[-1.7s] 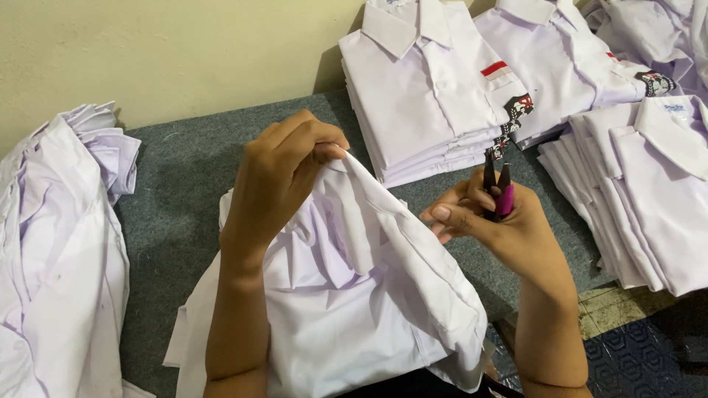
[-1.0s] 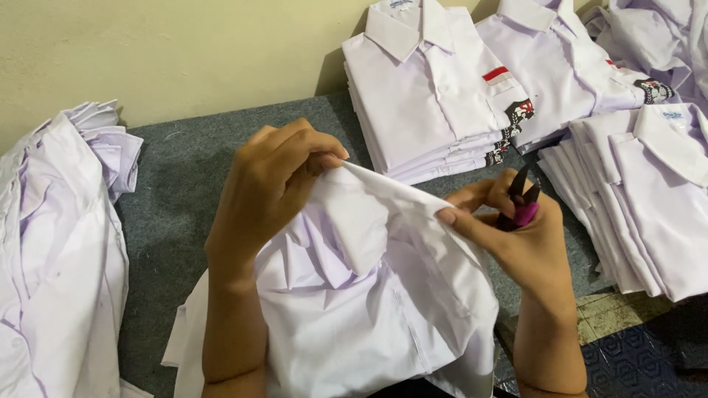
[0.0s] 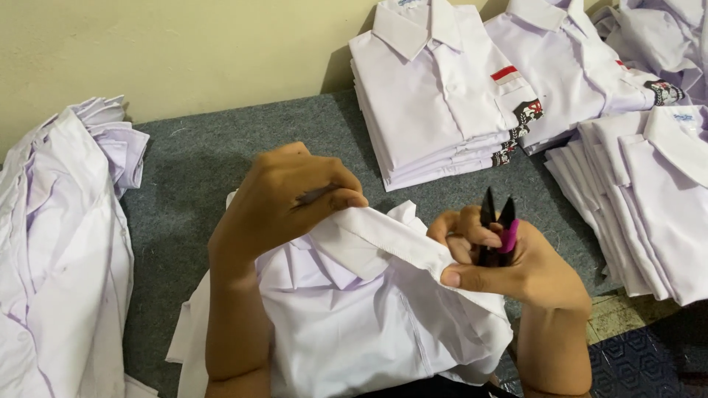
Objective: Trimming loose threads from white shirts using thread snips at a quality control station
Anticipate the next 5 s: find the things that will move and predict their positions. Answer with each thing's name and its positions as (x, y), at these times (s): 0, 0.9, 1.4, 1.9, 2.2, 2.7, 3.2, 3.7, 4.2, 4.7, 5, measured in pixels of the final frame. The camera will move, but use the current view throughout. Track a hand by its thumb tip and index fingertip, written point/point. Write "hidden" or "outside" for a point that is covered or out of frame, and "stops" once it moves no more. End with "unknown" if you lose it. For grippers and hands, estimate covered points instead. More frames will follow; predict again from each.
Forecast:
white shirt: (354, 304) (355, 305) (357, 301) (360, 294) (359, 291) (352, 295) (350, 301) (349, 299) (349, 297) (338, 276) (333, 271)
black and pink thread snips: (499, 229) (490, 232) (526, 224) (476, 312) (467, 259) (461, 211) (460, 196) (452, 219) (436, 213) (442, 207) (464, 245)
left hand: (362, 199)/(353, 203) (360, 195)/(342, 201) (364, 243)/(360, 214) (350, 182)/(352, 207) (355, 173)/(352, 180) (344, 182)/(354, 191) (349, 209)/(346, 211) (376, 209)/(361, 213) (377, 204)/(360, 204) (270, 104)/(274, 111) (237, 86)/(237, 94)
right hand: (444, 278)/(495, 246) (440, 274)/(488, 244) (458, 221)/(516, 237) (477, 271)/(487, 285) (452, 227)/(466, 248) (423, 248)/(456, 230) (419, 228)/(456, 219) (420, 235)/(399, 232) (401, 247)/(408, 244) (407, 232)/(433, 238) (439, 277)/(460, 253)

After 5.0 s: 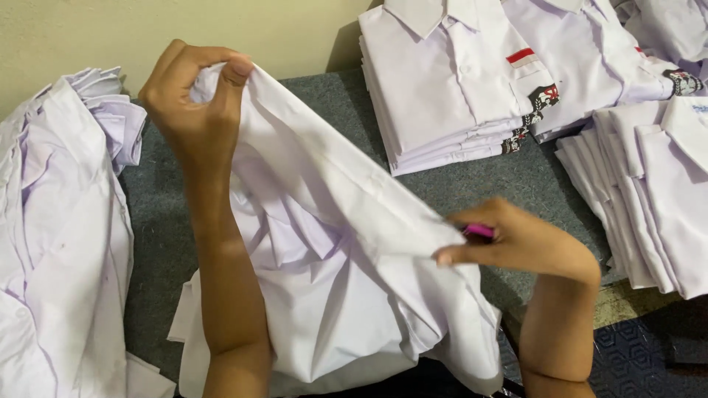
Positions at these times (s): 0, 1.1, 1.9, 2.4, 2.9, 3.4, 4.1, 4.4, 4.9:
white shirt: (343, 254) (384, 238) (378, 237) (374, 236) (377, 234) (373, 227) stops
black and pink thread snips: (476, 231) (567, 189) (485, 144) (476, 145) (446, 151) (429, 158) (431, 156) (443, 149) (438, 154)
left hand: (247, 56)/(247, 65) (369, 153)/(361, 130) (360, 170)/(372, 127) (396, 154)/(395, 143) (405, 144)/(399, 138) (400, 145)/(391, 142) (404, 135)/(399, 136) (405, 149)/(403, 133) (410, 138)/(399, 139)
right hand: (449, 263)/(471, 239) (537, 216)/(593, 209) (465, 162)/(469, 140) (453, 148)/(456, 137) (432, 156)/(435, 147) (427, 161)/(430, 175) (440, 145)/(426, 169) (436, 156)/(443, 141) (428, 163)/(447, 145)

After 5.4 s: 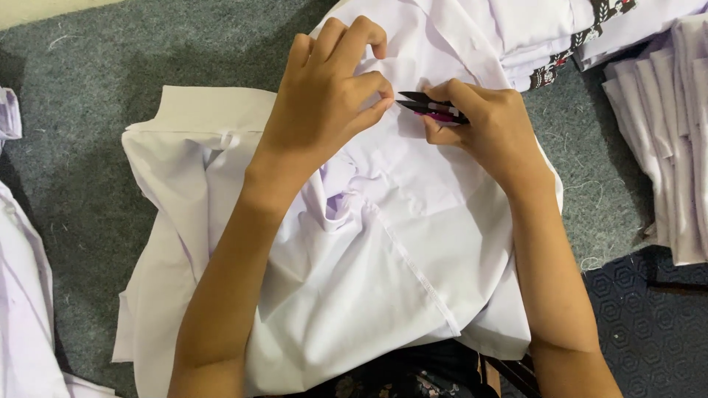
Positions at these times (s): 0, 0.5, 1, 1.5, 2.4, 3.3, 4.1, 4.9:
black and pink thread snips: (431, 107) (428, 106) (429, 106) (430, 107) (426, 105) (427, 105) (461, 85) (460, 87)
left hand: (384, 85)/(371, 102) (383, 84)/(369, 104) (383, 79)/(370, 99) (380, 77)/(366, 94) (377, 88)/(363, 101) (376, 82)/(364, 87) (403, 108)/(386, 77) (368, 65)/(369, 78)
right hand: (420, 117)/(442, 104) (418, 112)/(438, 104) (422, 109)/(431, 97) (423, 109)/(438, 104) (418, 108)/(436, 106) (418, 111)/(435, 102) (447, 96)/(468, 78) (446, 99)/(465, 78)

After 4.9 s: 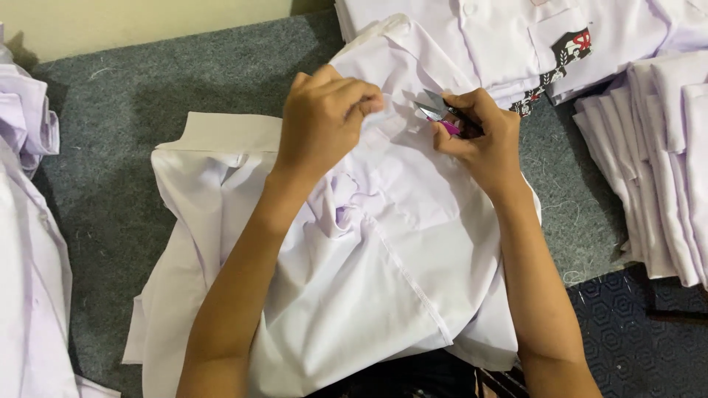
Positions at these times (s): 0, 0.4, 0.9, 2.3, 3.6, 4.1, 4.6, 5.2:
black and pink thread snips: (448, 116) (456, 114) (431, 130) (453, 134) (402, 160) (406, 166) (422, 147) (421, 152)
left hand: (369, 97)/(370, 107) (268, 40)/(263, 50) (385, 144)/(380, 108) (399, 133)/(400, 131) (366, 148)/(356, 148) (366, 138)/(353, 155) (377, 162)/(360, 150) (384, 134)/(369, 94)
right hand: (436, 126)/(452, 108) (425, 133)/(443, 103) (421, 134)/(420, 110) (416, 131)/(421, 118) (393, 168)/(387, 156) (385, 180)/(387, 168) (396, 161)/(403, 154) (401, 165)/(407, 145)

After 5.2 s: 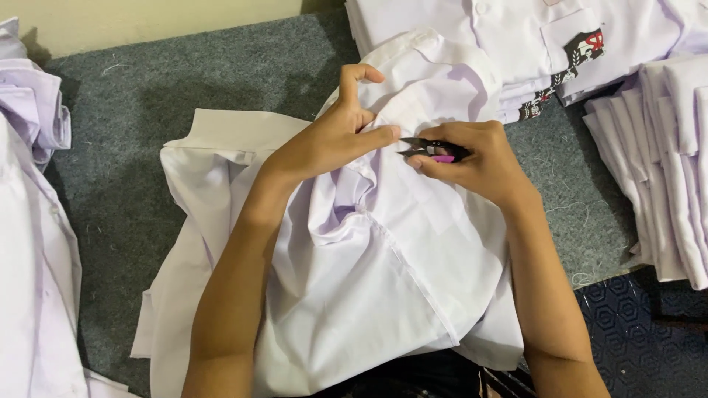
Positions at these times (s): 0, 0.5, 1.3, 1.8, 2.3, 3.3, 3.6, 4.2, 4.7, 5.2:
black and pink thread snips: (434, 150) (437, 158) (438, 159) (450, 154) (444, 161) (517, 128) (439, 176) (464, 164) (431, 179) (437, 173)
right hand: (413, 162)/(419, 143) (418, 172)/(426, 152) (418, 170)/(425, 153) (426, 163)/(438, 153) (405, 172)/(401, 143) (497, 127)/(473, 102) (402, 199)/(401, 158) (428, 173)/(426, 159) (409, 190)/(409, 173) (416, 188)/(417, 178)

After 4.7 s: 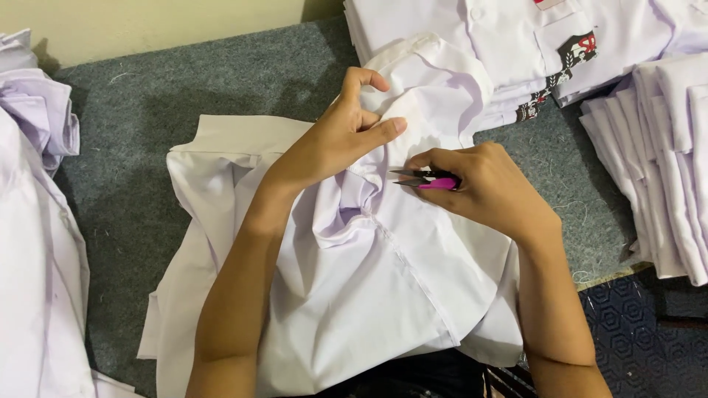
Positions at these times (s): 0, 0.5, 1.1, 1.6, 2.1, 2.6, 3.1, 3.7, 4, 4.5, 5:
black and pink thread snips: (429, 179) (435, 174) (470, 171) (482, 189) (465, 196) (453, 193) (460, 190) (475, 193) (481, 199) (491, 186) (479, 190)
left hand: (400, 124)/(388, 98) (400, 126)/(387, 100) (418, 179)/(412, 166) (399, 167)/(412, 169) (406, 170)/(414, 171) (410, 170)/(413, 171) (404, 162)/(414, 169) (414, 173)/(416, 167) (415, 171)/(417, 163) (413, 173)/(419, 164) (423, 189)/(428, 159)
right hand: (408, 190)/(408, 174) (415, 189)/(416, 178) (439, 183)/(447, 177) (465, 218)/(450, 187) (454, 221)/(444, 191) (441, 212)/(439, 194) (449, 207)/(446, 191) (434, 225)/(430, 193) (445, 200)/(433, 188) (468, 181)/(450, 177) (443, 205)/(446, 182)

